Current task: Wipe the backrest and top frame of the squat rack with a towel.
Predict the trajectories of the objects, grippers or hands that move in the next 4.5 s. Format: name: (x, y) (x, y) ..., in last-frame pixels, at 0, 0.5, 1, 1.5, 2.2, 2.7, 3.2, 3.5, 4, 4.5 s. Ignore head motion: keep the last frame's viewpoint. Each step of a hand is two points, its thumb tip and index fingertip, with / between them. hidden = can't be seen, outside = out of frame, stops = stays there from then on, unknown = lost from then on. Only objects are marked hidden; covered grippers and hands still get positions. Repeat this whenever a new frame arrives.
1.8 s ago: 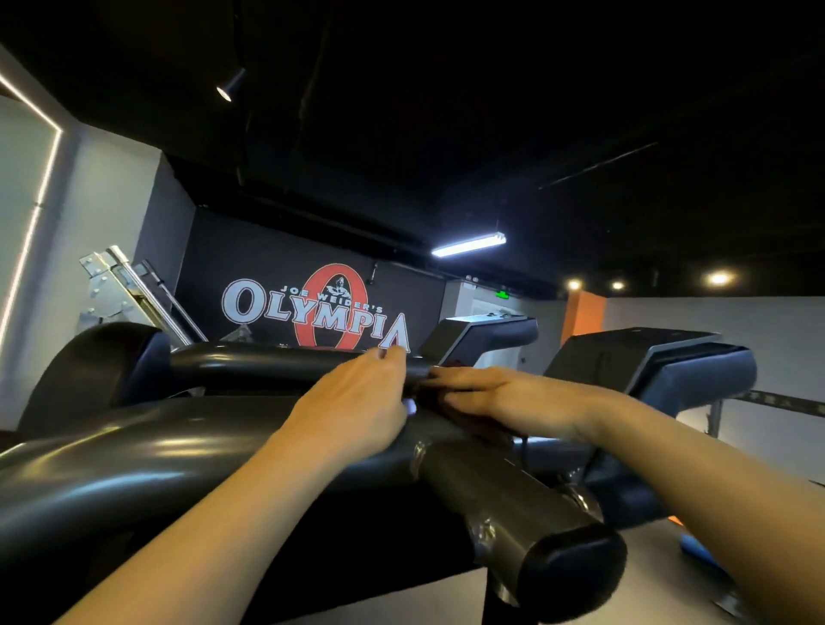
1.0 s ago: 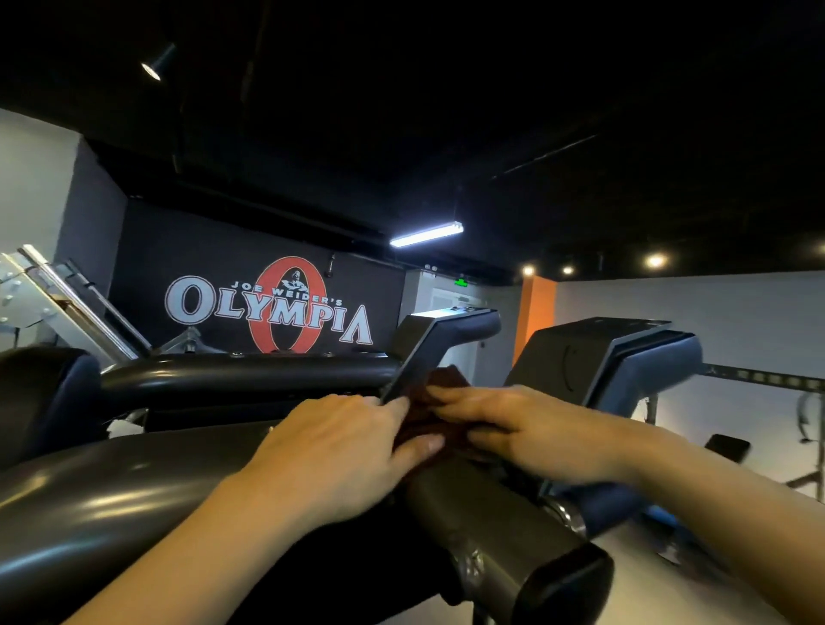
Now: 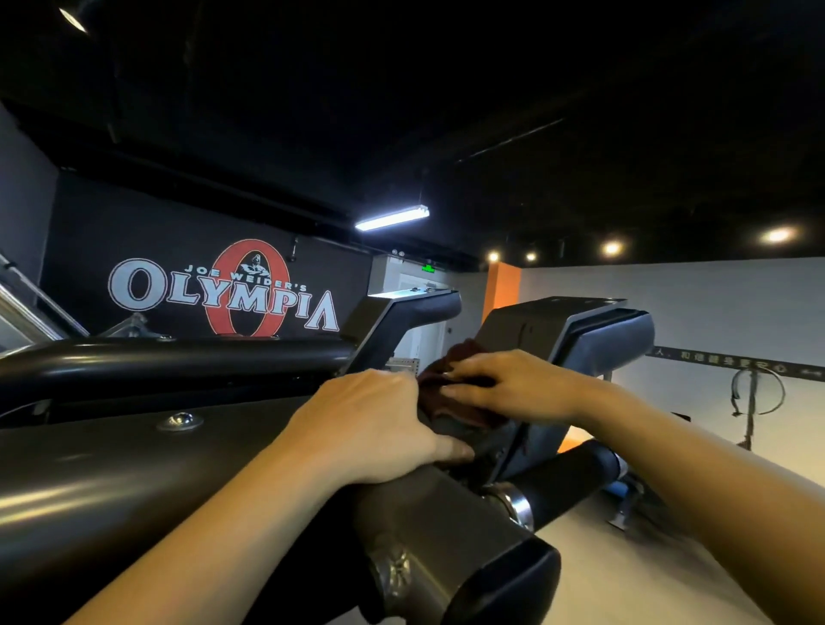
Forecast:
dark reddish-brown towel: (456, 387) (417, 410) (443, 412) (514, 371) (496, 364) (530, 356) (541, 308) (523, 306) (544, 316) (487, 322)
left hand: (478, 442)/(425, 403) (360, 380)/(390, 366) (381, 390)/(392, 384) (464, 416)/(436, 394) (492, 444)/(475, 396) (499, 435)/(498, 347) (558, 402)/(532, 307) (541, 406)/(537, 316) (527, 417)/(508, 326) (508, 414)/(465, 383)
right hand: (441, 392)/(428, 384) (421, 420)/(409, 396) (459, 416)/(445, 407) (513, 391)/(487, 372) (501, 363)/(479, 356) (530, 371)/(504, 354) (546, 295)/(540, 303) (529, 299)/(515, 302) (544, 313)/(531, 305) (490, 323)/(470, 307)

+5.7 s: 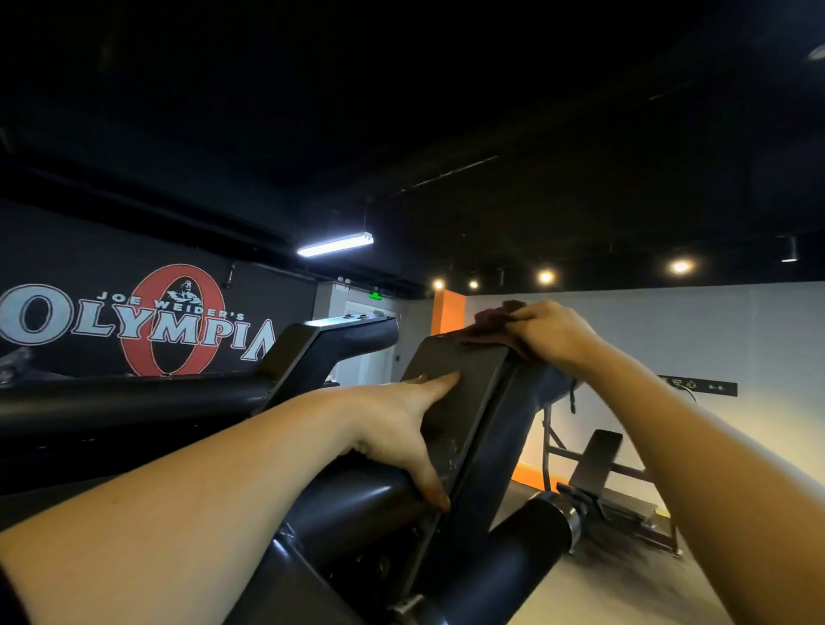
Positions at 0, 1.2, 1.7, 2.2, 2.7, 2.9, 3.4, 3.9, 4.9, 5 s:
dark reddish-brown towel: (495, 329) (370, 484) outside outside hidden hidden hidden hidden hidden hidden
left hand: (438, 497)/(457, 366) (306, 521)/(287, 487) outside outside unknown
right hand: (502, 318)/(494, 333) (391, 482)/(356, 467) outside/(359, 608) outside unknown

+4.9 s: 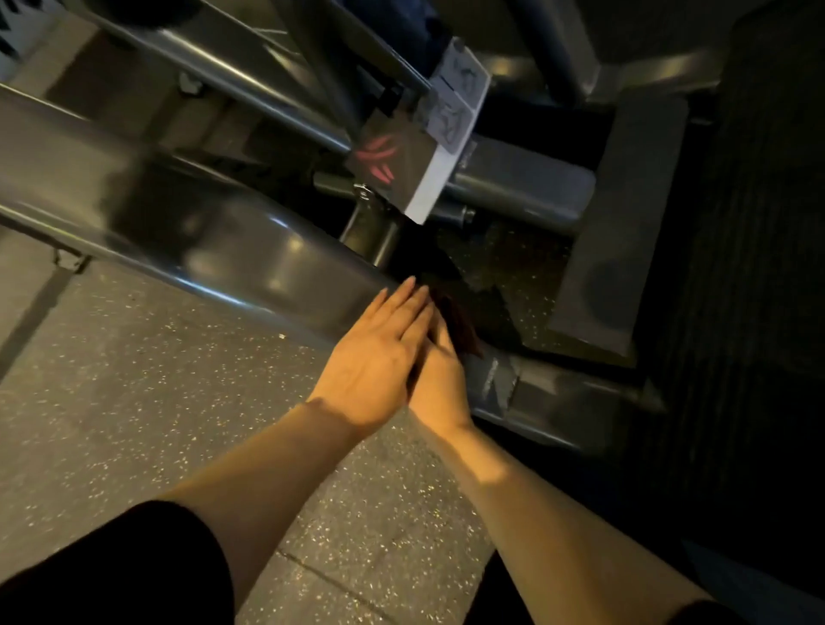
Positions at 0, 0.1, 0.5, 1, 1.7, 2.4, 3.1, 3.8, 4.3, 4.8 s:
dark reddish-brown towel: (463, 323) (472, 335) (516, 355) (573, 312) (571, 430) (540, 404) (385, 416) (400, 377) (498, 428) (568, 460)
left hand: (412, 356)/(423, 310) (416, 381)/(441, 325) (477, 374)/(503, 321) (556, 343)/(562, 271) (567, 455)/(576, 363) (526, 442)/(522, 384) (397, 420)/(404, 412) (420, 395)/(426, 381) (496, 438)/(522, 431) (570, 477)/(549, 436)

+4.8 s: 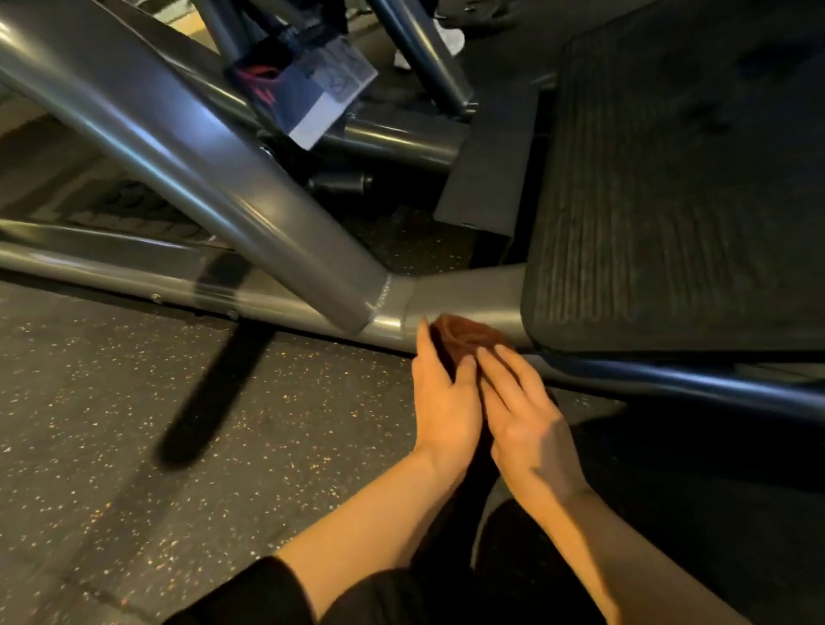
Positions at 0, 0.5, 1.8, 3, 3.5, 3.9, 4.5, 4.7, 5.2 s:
dark reddish-brown towel: (467, 341) (557, 383) outside outside outside outside outside outside outside
left hand: (470, 354)/(443, 317) (565, 420)/(558, 367) (698, 434)/(701, 353) outside outside outside outside outside outside
right hand: (487, 401)/(469, 369) (572, 418)/(574, 389) outside outside outside outside outside outside outside

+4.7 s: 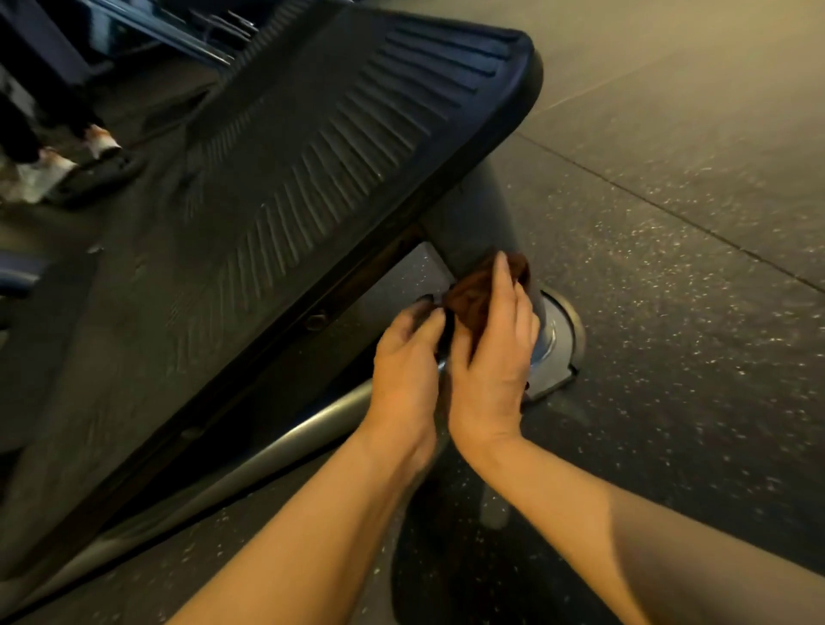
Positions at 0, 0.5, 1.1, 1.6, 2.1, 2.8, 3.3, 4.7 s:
dark reddish-brown towel: (482, 291) (324, 340) (237, 427) (202, 451) (153, 539) (136, 535) (201, 477) (449, 358)
left hand: (438, 310)/(449, 288) (272, 418)/(262, 393) (169, 515)/(82, 449) (162, 563)/(63, 513) (127, 538)/(114, 545) (127, 523)/(103, 530) (207, 463)/(203, 455) (420, 401)/(409, 346)
right hand: (464, 321)/(510, 253) (319, 349)/(319, 302) (218, 433)/(229, 400) (185, 444)/(199, 414) (195, 460)/(209, 416) (234, 450)/(239, 420) (227, 456)/(229, 430) (463, 385)/(442, 347)

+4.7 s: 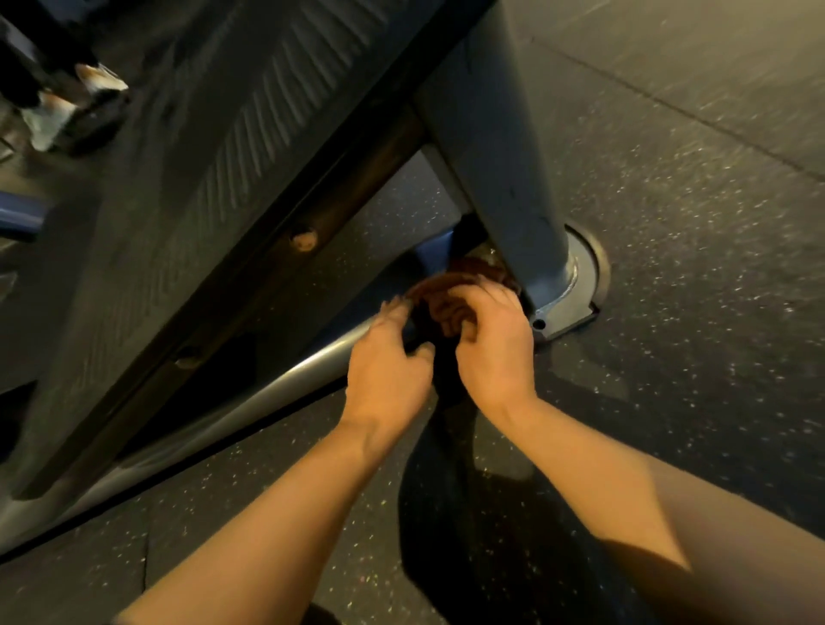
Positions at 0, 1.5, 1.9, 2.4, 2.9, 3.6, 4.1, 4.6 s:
dark reddish-brown towel: (456, 294) (550, 75) (560, 42) outside outside (506, 8) outside outside
left hand: (425, 337)/(413, 280) outside outside outside outside outside outside (657, 23)/(568, 12)
right hand: (472, 322)/(450, 281) (478, 112)/(509, 12) (501, 62)/outside (511, 40)/outside (508, 21)/outside (508, 19)/(465, 9) outside outside/(530, 6)

